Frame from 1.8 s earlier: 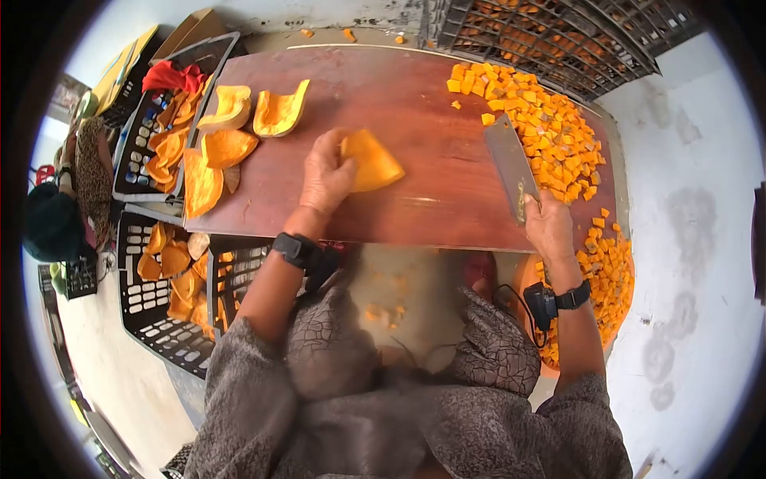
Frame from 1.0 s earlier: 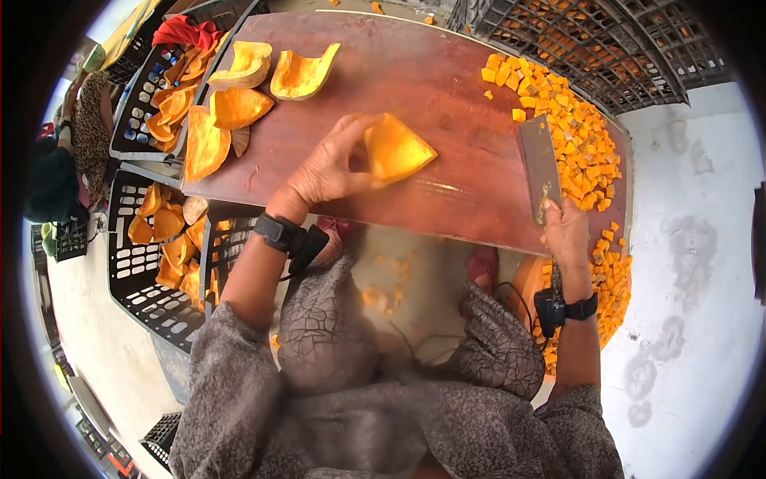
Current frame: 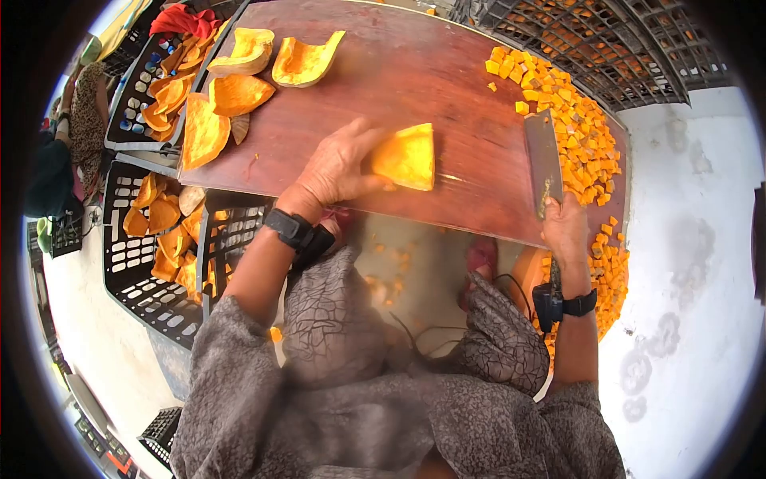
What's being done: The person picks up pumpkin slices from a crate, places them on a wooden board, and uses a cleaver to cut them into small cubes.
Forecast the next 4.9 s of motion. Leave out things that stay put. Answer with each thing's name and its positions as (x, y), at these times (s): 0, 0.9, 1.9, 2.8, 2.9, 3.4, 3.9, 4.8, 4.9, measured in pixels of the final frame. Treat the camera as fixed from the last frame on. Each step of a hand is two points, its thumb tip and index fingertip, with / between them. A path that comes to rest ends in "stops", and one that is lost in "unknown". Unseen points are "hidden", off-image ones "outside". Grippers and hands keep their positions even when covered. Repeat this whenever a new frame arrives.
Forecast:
steel cleaver: (545, 162) (483, 136) (435, 149) (432, 147) (427, 149) (425, 154) (423, 150) (414, 130) (409, 117)
left hand: (385, 185)/(390, 131) (399, 187)/(400, 131) (398, 183)/(397, 125) stops
right hand: (549, 199)/(555, 204) (507, 187)/(513, 190) (457, 202)/(469, 205) (457, 193)/(469, 196) (452, 196)/(463, 200) (453, 201)/(461, 202) (445, 200)/(456, 202) (432, 166)/(441, 170) (426, 155)/(437, 158)

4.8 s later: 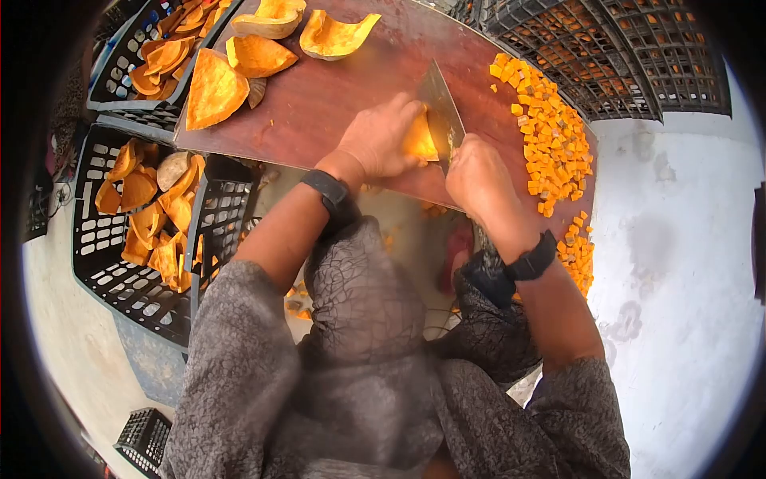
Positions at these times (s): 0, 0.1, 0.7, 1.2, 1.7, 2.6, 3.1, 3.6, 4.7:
steel cleaver: (443, 116) (439, 104) (438, 108) (437, 101) (445, 124) (462, 123) (454, 128) (450, 121) (447, 129)
right hand: (456, 150)/(461, 154) (452, 139)/(459, 144) (447, 152)/(454, 154) (442, 147)/(449, 147) (454, 177)/(460, 175) (475, 169)/(485, 175) (472, 174)/(478, 177) (466, 156)/(471, 160) (455, 176)/(462, 177)

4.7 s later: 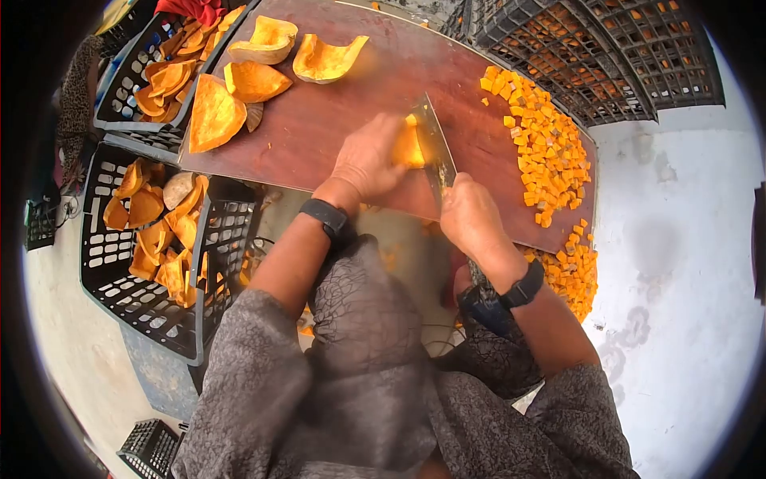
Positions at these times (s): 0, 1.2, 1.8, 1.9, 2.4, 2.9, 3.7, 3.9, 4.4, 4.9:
steel cleaver: (436, 146) (430, 136) (422, 133) (423, 132) (420, 132) (422, 134) (428, 124) (424, 134) (418, 134) (412, 127)
right hand: (445, 191)/(453, 192) (448, 179)/(460, 184) (436, 175)/(444, 178) (435, 173)/(443, 176) (434, 170)/(440, 169) (433, 177)/(441, 177) (441, 161)/(451, 165) (434, 175)/(446, 178) (431, 185)/(436, 180) (425, 169)/(433, 170)

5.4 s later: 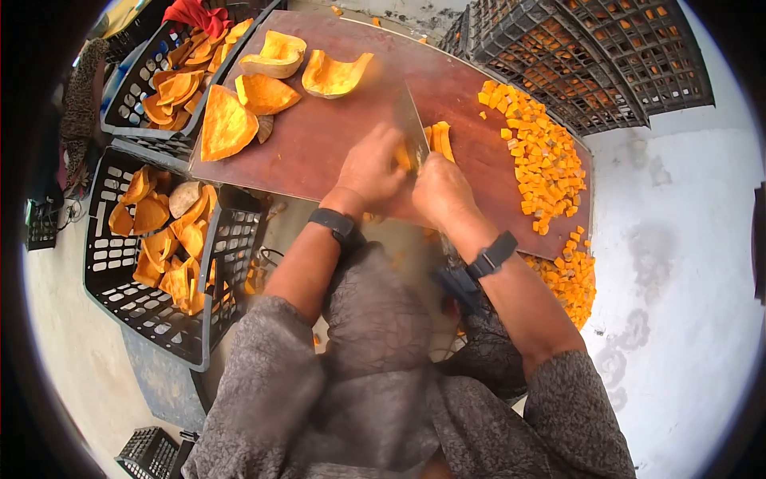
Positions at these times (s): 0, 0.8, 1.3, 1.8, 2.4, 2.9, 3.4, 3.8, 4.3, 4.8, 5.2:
steel cleaver: (410, 127) (467, 114) (503, 163) (508, 164) (518, 172) (516, 184) (520, 170) (511, 183) (525, 151) (514, 166) (515, 159)
orange pumpkin wedge: (402, 156) (426, 150) (426, 149) (426, 149) (426, 149) (426, 149) (426, 149) (426, 149) (426, 149) (421, 119) (420, 133)
short pumpkin strip: hidden hidden (413, 160) (418, 174) (488, 187) (494, 185) (492, 181) (487, 182) (510, 177) (510, 177) hidden
left hand: (400, 166)/(402, 144) (407, 158)/(405, 140) (395, 156)/(401, 139) (394, 175)/(401, 161) (473, 192)/(490, 187) (486, 189)/(492, 181) (484, 188)/(493, 177) (482, 186)/(489, 178) (490, 189)/(500, 177) (443, 160)/(454, 151) (499, 203)/(510, 190)
right hand: (422, 173)/(427, 172) (481, 151)/(492, 155) (509, 193)/(515, 196) (510, 195)/(515, 198) (520, 206)/(524, 206) (525, 222)/(526, 221) (525, 203)/(524, 204) (521, 218)/(523, 221) (521, 187)/(523, 188) (516, 202)/(518, 205) (512, 197)/(516, 201)

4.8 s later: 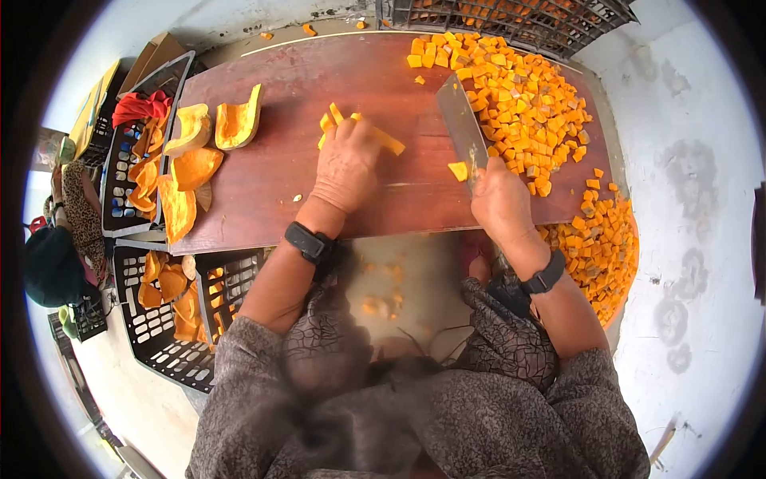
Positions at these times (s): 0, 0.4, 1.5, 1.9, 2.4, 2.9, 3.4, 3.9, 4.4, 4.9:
steel cleaver: (462, 129) (460, 119) (447, 108) (452, 128) (479, 101) (468, 130) (458, 139) (458, 147) (454, 126) (449, 114)
orange pumpkin wedge: (333, 123) (336, 140) stops
long pumpkin strip: (381, 135) (373, 132) (373, 132) (373, 132) (373, 132) (412, 145) (423, 161) stops
left hand: (369, 158)/(377, 143) (459, 182)/(466, 162) (450, 154)/(449, 139) (441, 147)/(442, 132) (437, 151)/(444, 141) (402, 153)/(411, 139) (407, 171)/(406, 157) (414, 177)/(412, 167) (413, 178)/(414, 168) (413, 178)/(408, 172)
right hand: (478, 174)/(486, 175) (472, 169)/(480, 172) (464, 155)/(470, 153) (471, 174)/(478, 174) (491, 142)/(496, 143) (484, 168)/(493, 169) (482, 188)/(491, 190) (485, 193)/(493, 191) (472, 165)/(479, 165) (468, 162)/(473, 161)

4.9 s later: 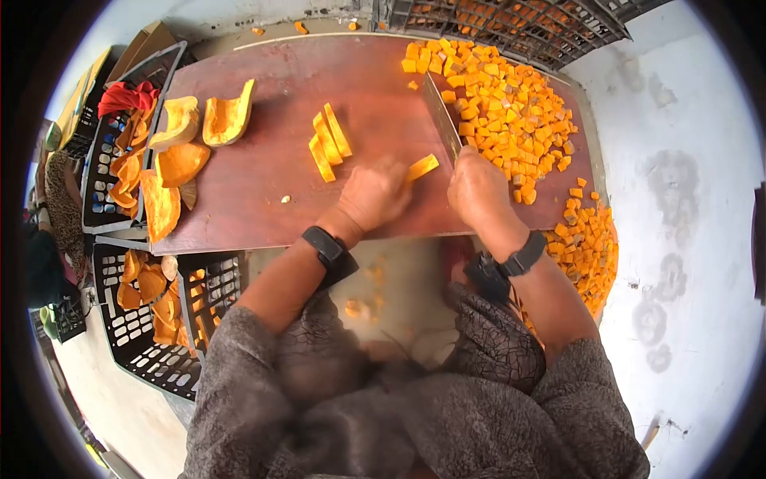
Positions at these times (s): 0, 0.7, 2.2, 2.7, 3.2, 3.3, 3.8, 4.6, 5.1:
steel cleaver: (443, 121) (436, 158) (433, 159) (430, 133) (423, 122) (435, 115) (438, 153) (466, 152) (448, 174)
long pumpkin strip: (337, 129) (337, 129) (337, 129) (337, 129) (337, 129) (337, 129) (342, 136) (410, 168) (414, 176)
left hand: (404, 183)/(399, 176) (404, 180)/(399, 173) (403, 177)/(408, 167) (405, 178)/(409, 166) (403, 178)/(409, 166) (404, 176)/(408, 169) (315, 131)/(338, 111) (389, 174)/(392, 163) (396, 185)/(396, 176)
right hand: (459, 169)/(464, 168) (463, 210)/(471, 208) (459, 204)/(464, 200) (450, 181)/(461, 182) (440, 171)/(446, 171) (451, 159)/(456, 160) (463, 194)/(475, 196) (488, 198)/(497, 197) (473, 218)/(483, 216)

